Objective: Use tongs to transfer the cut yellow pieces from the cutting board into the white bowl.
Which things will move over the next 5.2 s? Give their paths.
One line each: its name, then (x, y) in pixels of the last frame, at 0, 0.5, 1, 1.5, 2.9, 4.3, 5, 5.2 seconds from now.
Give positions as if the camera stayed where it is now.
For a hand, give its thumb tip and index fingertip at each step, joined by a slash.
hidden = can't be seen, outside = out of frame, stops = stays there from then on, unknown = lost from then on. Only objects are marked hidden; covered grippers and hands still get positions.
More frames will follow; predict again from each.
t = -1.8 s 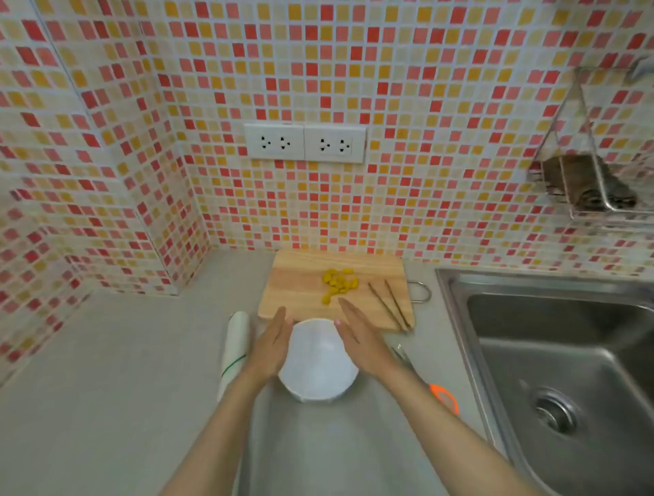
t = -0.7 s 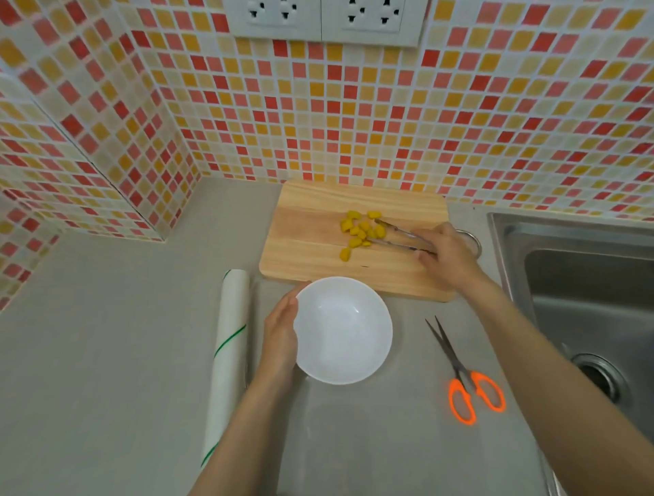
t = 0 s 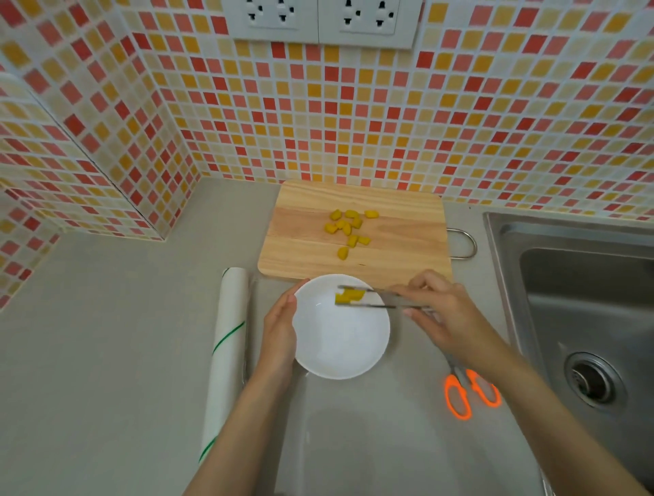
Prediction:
metal tongs: (383, 299) (385, 226) (373, 230) (384, 287) (385, 236) (367, 252) (379, 292) (389, 272)
pair of yellow pieces: (349, 296) (352, 328) stops
yellow piece: (342, 253) (342, 253) (342, 253) (342, 253) (342, 253) (334, 253) (338, 316) (338, 316)
right hand: (404, 308)/(385, 285) (396, 237)/(393, 225) (388, 237)/(377, 227) (399, 296)/(378, 270) (396, 249)/(390, 240) (377, 263)/(373, 244) (394, 305)/(379, 278) (402, 286)/(393, 259)

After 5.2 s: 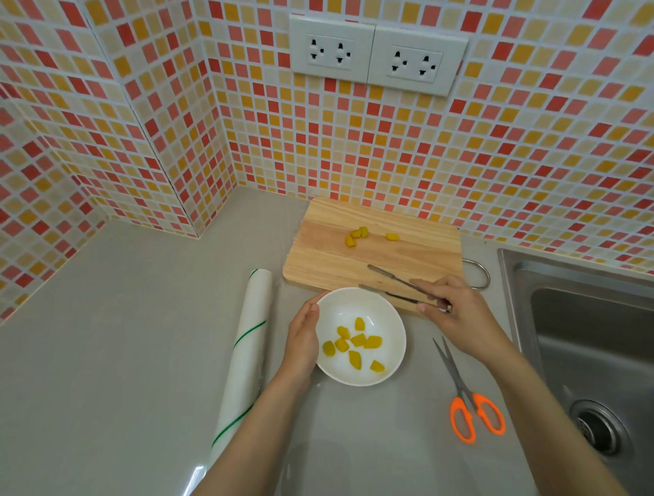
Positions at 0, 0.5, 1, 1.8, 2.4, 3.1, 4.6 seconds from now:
metal tongs: (407, 290) (381, 235) (388, 246) (417, 288) (412, 249) (403, 320) (422, 287)
yellow piece: (392, 237) (392, 237) (392, 237) (392, 237) (393, 237) (340, 362) (340, 362)
yellow piece: (364, 232) (363, 231) (365, 235) (371, 329) (371, 329) hidden hidden
right hand: (418, 304)/(412, 277) (393, 247)/(384, 243) (396, 253)/(390, 247) (429, 298)/(418, 271) (421, 257)/(415, 247) (417, 331)/(401, 302) (431, 303)/(426, 278)

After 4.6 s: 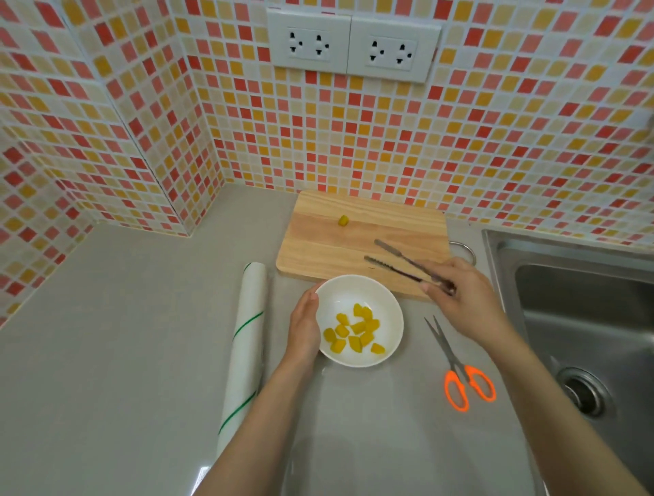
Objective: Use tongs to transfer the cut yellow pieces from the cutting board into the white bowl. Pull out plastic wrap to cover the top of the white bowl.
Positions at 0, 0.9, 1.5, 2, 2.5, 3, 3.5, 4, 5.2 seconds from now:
metal tongs: (412, 268) (377, 254) (409, 254) (405, 259) (409, 265) stops
plastic wrap roll: (243, 354) (243, 354) (243, 354) (243, 354) (243, 354) (245, 349) (247, 323) (264, 312) (279, 330)
clear plastic wrap sheet: hidden hidden hidden hidden hidden hidden hidden (280, 291) (336, 359)
yellow piece: (343, 220) (349, 242) (341, 308) (341, 308) (341, 308) (341, 308) (341, 308) hidden hidden
left hand: (315, 293)/(331, 283) (316, 294)/(333, 286) (315, 294)/(333, 287) (317, 293)/(333, 287) (224, 305)/(223, 286) (230, 332)/(231, 304) (232, 301)/(227, 270) (251, 291)/(248, 261) (296, 293)/(267, 241)
right hand: (421, 283)/(415, 259) (390, 265)/(382, 245) (418, 269)/(419, 244) (411, 275)/(421, 259) (260, 339)/(257, 304) (253, 327)/(248, 331) (259, 308)/(253, 309) (293, 295)/(283, 309) (397, 275)/(383, 280)

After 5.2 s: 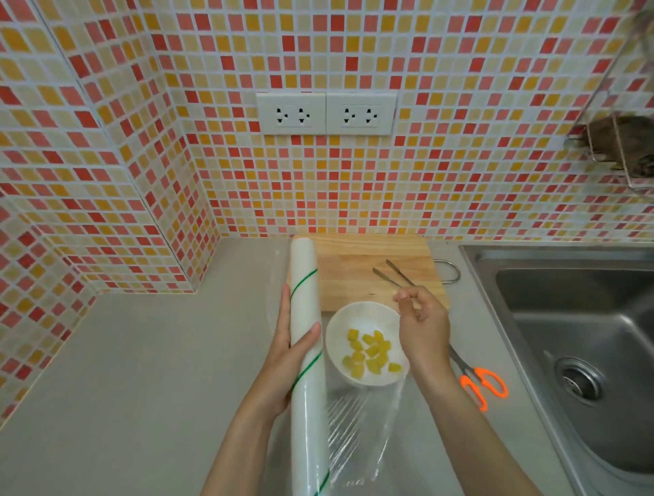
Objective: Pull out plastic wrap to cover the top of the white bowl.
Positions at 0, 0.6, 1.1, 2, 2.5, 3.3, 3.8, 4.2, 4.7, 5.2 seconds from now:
clear plastic wrap sheet: (363, 378) (368, 352) (370, 346) (366, 355) (368, 356) (368, 356) (369, 356) (369, 356) stops
left hand: (321, 321)/(287, 279) (315, 318)/(315, 287) (322, 318)/(329, 296) (323, 322)/(326, 301) (323, 323)/(326, 301) (322, 323)/(325, 302) (321, 323)/(324, 301) (322, 323)/(324, 302) (320, 323)/(322, 302) (323, 320)/(297, 291)
right hand: (401, 292)/(391, 299) (423, 303)/(416, 308) (423, 322)/(417, 328) (405, 330)/(404, 330) (400, 329)/(388, 320) (397, 329)/(388, 320) (403, 331)/(405, 327) (412, 332)/(406, 330) (414, 307)/(387, 303) (369, 392)/(381, 300)

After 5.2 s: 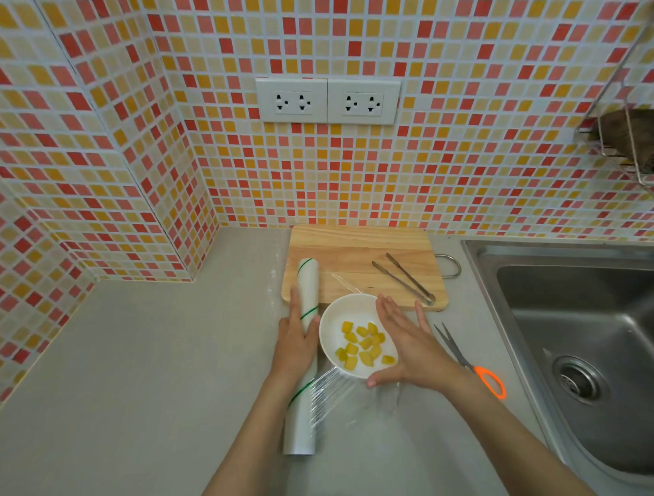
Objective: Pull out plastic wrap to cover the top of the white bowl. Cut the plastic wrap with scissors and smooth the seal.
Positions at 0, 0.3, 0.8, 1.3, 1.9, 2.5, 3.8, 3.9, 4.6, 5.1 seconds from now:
plastic wrap roll: (304, 354) (295, 352) (270, 354) (274, 354) (273, 353) (271, 355) (273, 358) (273, 357) (267, 364) (259, 364)
orange-handled scissors: (470, 367) (470, 367) (470, 367) (470, 367) (460, 386) (328, 462) (305, 414) (304, 414) (291, 376) (284, 338)
clear plastic wrap sheet: (358, 350) (351, 348) (340, 354) (335, 352) stops
left hand: (320, 312)/(294, 282) (312, 313)/(304, 312) (286, 323)/(262, 298) (273, 315)/(259, 296) (273, 315)/(269, 303) (271, 317)/(265, 304) (271, 325)/(272, 317) (269, 325)/(270, 317) (261, 326)/(268, 318) (257, 325)/(265, 316)
right hand: (363, 385)/(379, 294) (363, 385)/(375, 293) (366, 383)/(371, 293) (449, 329)/(454, 326) (471, 398)/(458, 385) (306, 469)/(327, 451) (283, 389)/(311, 411) (279, 385)/(306, 407) (268, 350)/(288, 382) (270, 314)/(283, 350)

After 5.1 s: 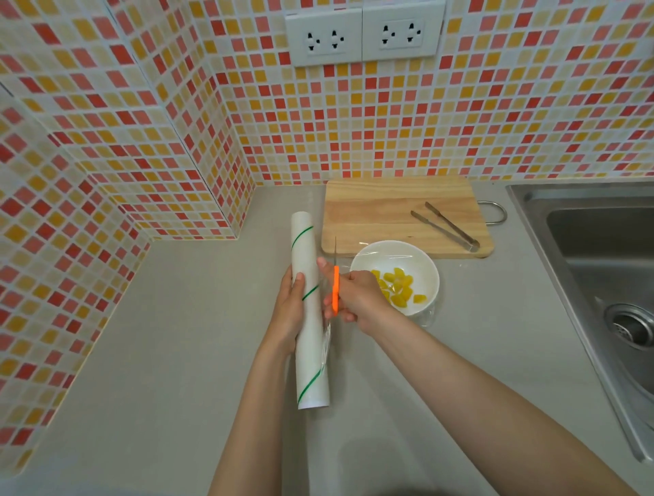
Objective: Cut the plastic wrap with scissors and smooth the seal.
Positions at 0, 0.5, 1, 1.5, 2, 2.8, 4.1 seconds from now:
white bowl: (395, 278) (395, 278) (395, 278) (395, 278) (395, 278) (397, 284) (398, 302)
plastic wrap roll: (308, 308) (297, 308) (290, 319) (282, 326) (295, 326) (290, 320) (290, 320)
orange-handled scissors: (336, 274) (325, 252) (323, 233) (405, 194) (469, 291) (487, 281) (487, 281)
clear plastic wrap sheet: (391, 278) (391, 278) (391, 278) (391, 278) (391, 278) (401, 281) (398, 294)
left hand: (302, 272)/(309, 265) (294, 271)/(302, 263) (286, 279)/(292, 265) (288, 302)/(265, 274) (305, 305)/(276, 273) (339, 264)/(357, 273) (357, 265)/(347, 288)
right hand: (316, 260)/(331, 293) (308, 230)/(319, 258) (304, 211)/(315, 237) (390, 193)/(392, 206) (483, 305)/(487, 284) (425, 262)/(439, 250) (386, 249)/(394, 263)

